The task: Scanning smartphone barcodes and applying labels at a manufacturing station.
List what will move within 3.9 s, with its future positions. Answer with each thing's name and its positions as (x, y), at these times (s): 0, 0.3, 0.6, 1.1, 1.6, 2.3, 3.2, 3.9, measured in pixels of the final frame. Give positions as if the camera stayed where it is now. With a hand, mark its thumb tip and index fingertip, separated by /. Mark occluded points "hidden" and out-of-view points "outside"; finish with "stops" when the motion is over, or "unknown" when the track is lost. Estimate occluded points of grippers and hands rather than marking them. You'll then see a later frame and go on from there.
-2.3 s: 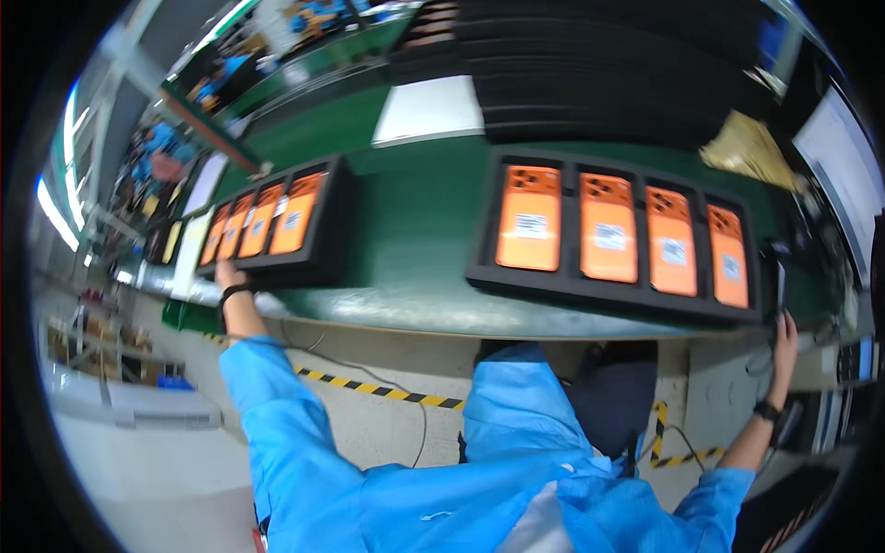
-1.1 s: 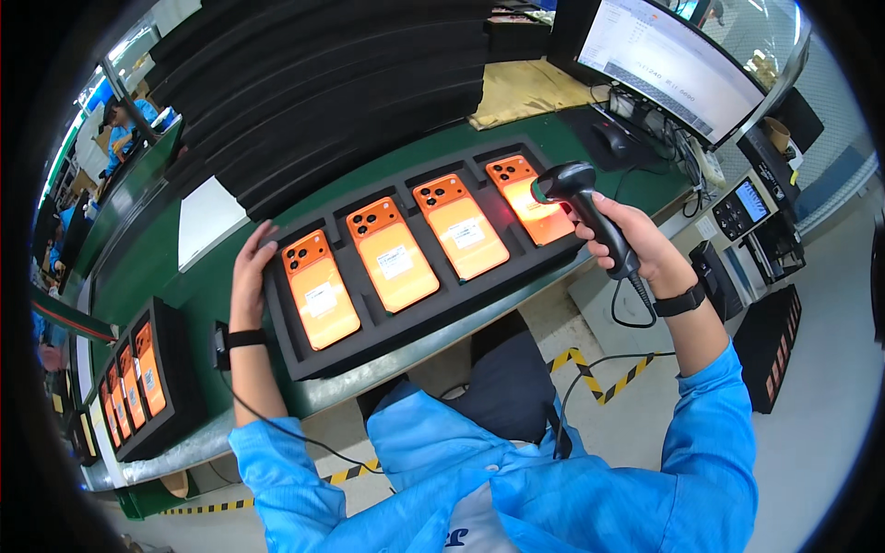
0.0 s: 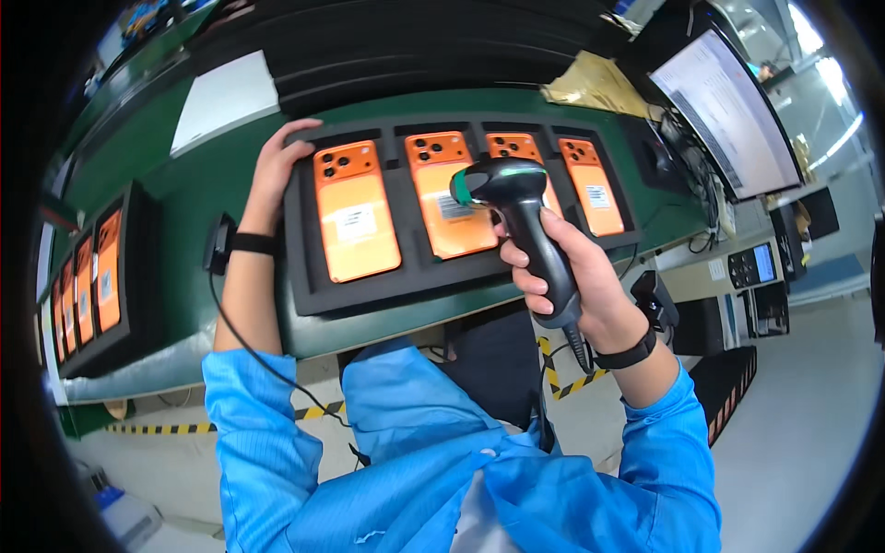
black handheld barcode scanner: (526, 228) (477, 213) (403, 252) (448, 217) (640, 185) stops
left hand: (305, 149)/(317, 126) (310, 148)/(321, 129) (304, 153)/(319, 130) (300, 153)/(311, 131) (290, 151)/(286, 140) (302, 130)/(314, 125) (306, 124)/(312, 122) (283, 137)/(290, 143)
right hand: (555, 206)/(513, 229) (501, 198)/(455, 224) (400, 221)/(379, 260) (448, 210)/(425, 230) (646, 187)/(633, 189) (633, 204)/(622, 194) (643, 208)/(628, 199) (628, 209)/(620, 205)

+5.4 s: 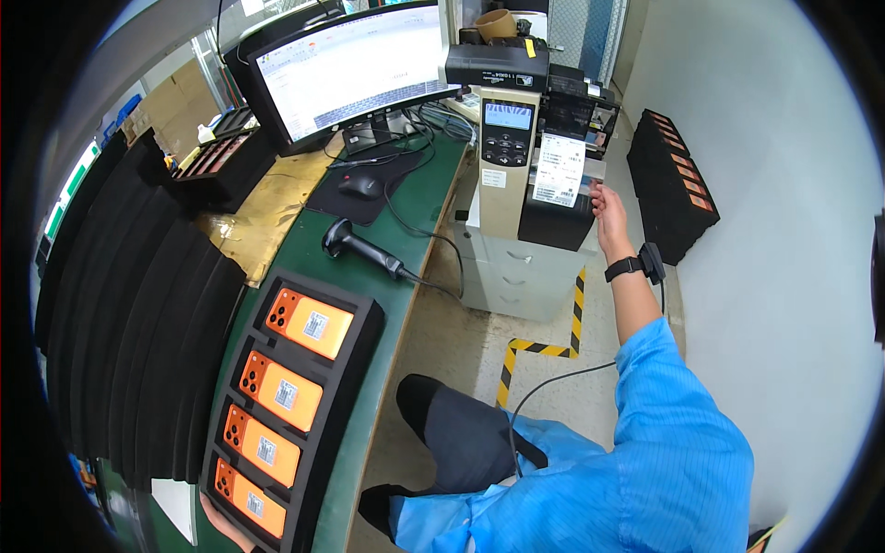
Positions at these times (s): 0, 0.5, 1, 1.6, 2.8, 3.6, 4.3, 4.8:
white barcode label strip: (559, 170) (559, 170) (559, 170) (559, 170) (556, 185) (554, 189) (519, 206) (400, 492)
left hand: (201, 496)/(209, 481) (202, 495)/(210, 480) (202, 498)/(208, 484) (201, 494)/(209, 480) (201, 495)/(211, 479) (201, 494)/(211, 479) (189, 520)/(183, 508) (384, 491)/(366, 471)
right hand: (604, 189)/(596, 186) (590, 188)/(604, 191) (589, 189)/(592, 195) (595, 190)/(610, 195) (586, 179)/(576, 184) (579, 184)/(572, 187) (542, 210)/(536, 214) (401, 473)/(391, 464)

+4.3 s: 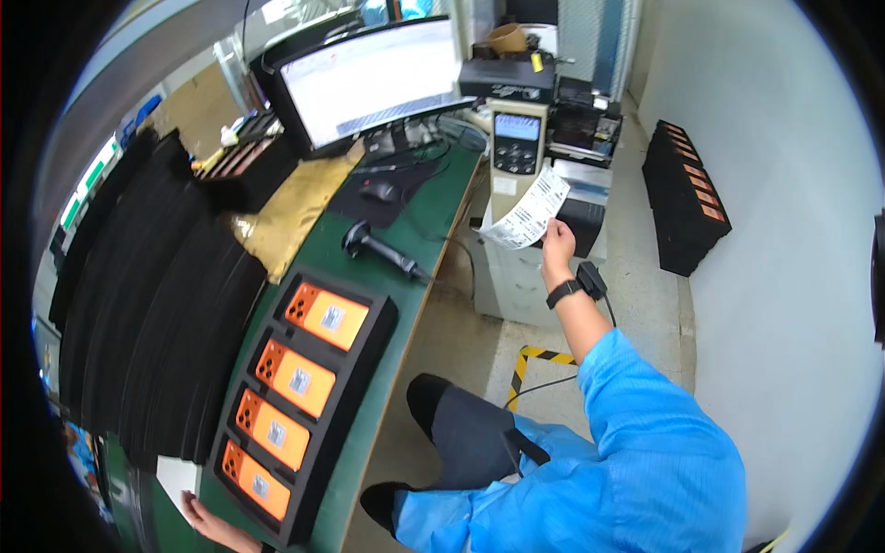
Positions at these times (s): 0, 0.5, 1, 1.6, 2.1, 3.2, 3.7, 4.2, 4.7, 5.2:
orange smartphone: (326, 315) (326, 315) (326, 315) (326, 315) (319, 313) (305, 313) (298, 309) (312, 331) stops
white barcode label strip: (530, 214) (404, 474) (388, 475) (395, 454) (395, 383) (373, 318) (363, 336) (359, 370) (333, 427) (357, 458)
white barcode label: hidden hidden hidden (435, 417) (405, 253) (341, 268) (319, 290) stops
left hand: (192, 499)/(187, 488) (386, 473)/(371, 453) (380, 469)/(371, 462) (380, 450)/(378, 454) (369, 326)/(365, 317) (359, 323)/(352, 316) (331, 314)/(328, 314) (331, 362)/(333, 367) (305, 435)/(301, 431) (324, 438)/(321, 436)
right hand: (552, 218)/(546, 222) (404, 457)/(395, 448) (391, 443)/(390, 437) (402, 392)/(401, 397) (410, 230)/(405, 218) (348, 242)/(348, 239) (308, 267)/(311, 260) (326, 329)/(303, 311) (302, 422)/(299, 411) (333, 284)/(328, 284)

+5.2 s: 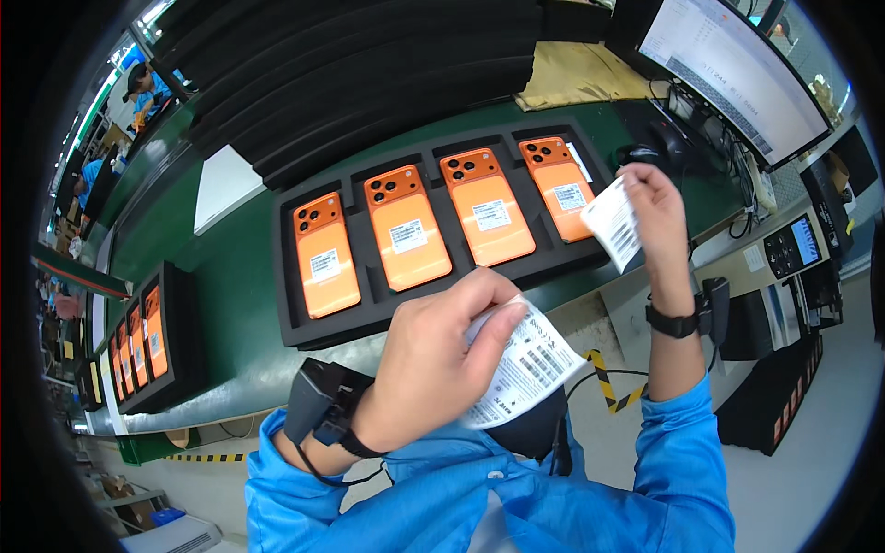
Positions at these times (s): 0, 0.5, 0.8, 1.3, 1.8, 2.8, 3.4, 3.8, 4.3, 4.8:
orange smartphone: (487, 207) (484, 202) (480, 200) (472, 181) (474, 204) stops
orange smartphone: (407, 228) (407, 228) (407, 228) (407, 228) (407, 228) (407, 228) (399, 208) (374, 190) (379, 198) (383, 234)
white barcode label strip: (523, 366) (526, 322) (526, 303) (531, 263) (493, 274) (483, 341) (436, 293) (413, 271) (398, 266) (413, 113)
white barcode label: (614, 224) (539, 162) (538, 157) (505, 171) stops
white barcode label: hidden hidden hidden hidden hidden (485, 144) (427, 151) (435, 150) (412, 181) (412, 181)
left hand: (519, 319)/(514, 313) (529, 275)/(532, 255) (522, 271)/(529, 254) (512, 247)/(516, 233) (474, 271)/(471, 275) (471, 322)/(461, 323) (436, 254)/(437, 241) (396, 248)/(395, 242) (376, 235)/(377, 234) (338, 258)/(340, 244)
right hand: (619, 178)/(611, 171) (558, 139)/(554, 131) (566, 135)/(560, 135) (514, 132)/(518, 126) (515, 234)/(512, 197) (501, 102)/(492, 87) (455, 129)/(448, 124) (462, 127)/(454, 123) (415, 150)/(409, 137) (441, 113)/(441, 111)

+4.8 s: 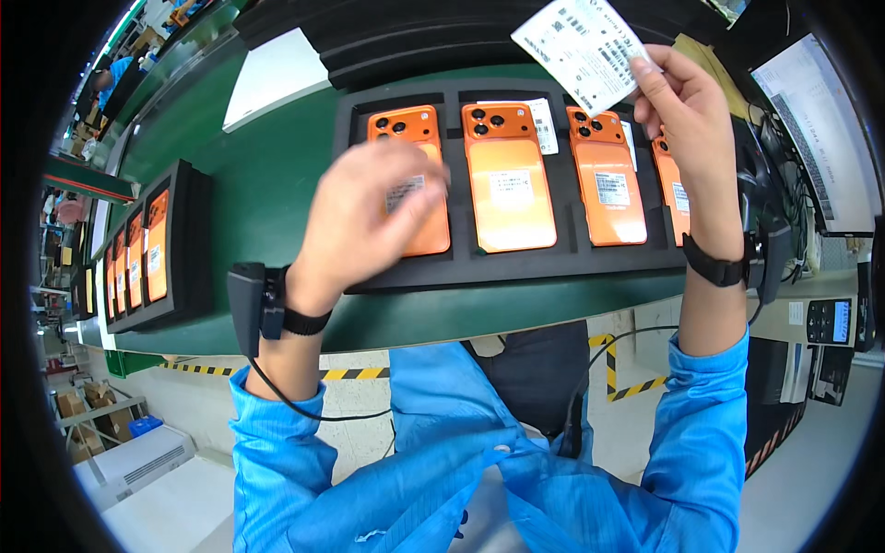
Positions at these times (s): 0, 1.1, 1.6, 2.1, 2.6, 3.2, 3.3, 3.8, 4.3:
black handheld barcode scanner: (754, 200) (754, 200) (754, 200) (754, 200) (736, 199) (715, 229) (718, 240) (729, 247) (654, 233)
black foam phone tray: (546, 182) (558, 179) (481, 161) (100, 313) (119, 264) (128, 253) stops
orange smartphone: (673, 194) (675, 181) (639, 192) (189, 256) (156, 231) (149, 234) stops
orange smartphone: (607, 177) (609, 176) (544, 175) (116, 272) (127, 257) stops
orange smartphone: (507, 177) (511, 177) (420, 173) (79, 300) (108, 273) stops
orange smartphone: (412, 180) (395, 186) (293, 183) (74, 285) (100, 280) (104, 275) stops
white barcode label strip: (581, 48) (435, 142) (334, 142) hidden hidden hidden hidden hidden hidden
white barcode label: (629, 145) (630, 145) (572, 146) (169, 181) hidden hidden hidden hidden hidden
white barcode label: (542, 126) (540, 125) (454, 128) (122, 194) hidden hidden hidden hidden hidden
left hand: (440, 192)/(443, 174) (375, 230)/(350, 174) (211, 252)/(201, 219) (112, 302)/(110, 293) (120, 302)/(118, 302) (114, 288)/(120, 290) (116, 291)/(123, 293) (116, 295)/(118, 304) (115, 294)/(117, 305)
right hand: (623, 65)/(610, 61) (674, 157)/(690, 136) (686, 246)/(692, 196) (542, 227)/(551, 144) (731, 233)/(741, 227) (738, 241)/(708, 227) (736, 258)/(709, 244) (744, 275)/(719, 251) (687, 245)/(644, 233)

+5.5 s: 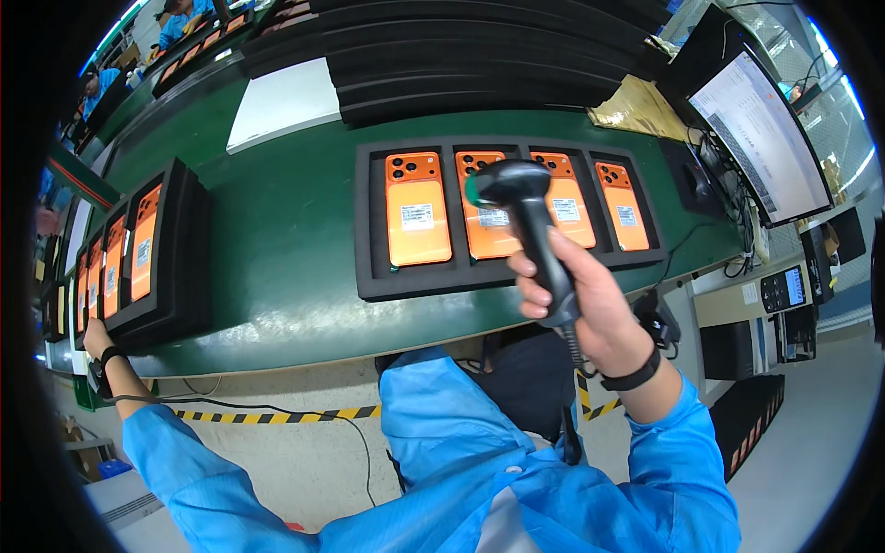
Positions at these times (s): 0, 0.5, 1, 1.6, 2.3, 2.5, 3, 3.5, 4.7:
black handheld barcode scanner: (528, 228) (548, 204) (681, 212) (670, 211) stops
right hand: (552, 229)/(520, 238) (553, 238)/(535, 216) (675, 230)/(685, 217) (657, 233)/(654, 229) (655, 234)/(653, 233) (659, 235)/(661, 229) (657, 232)/(653, 227) (660, 236)/(657, 232) (752, 368)/(749, 359)

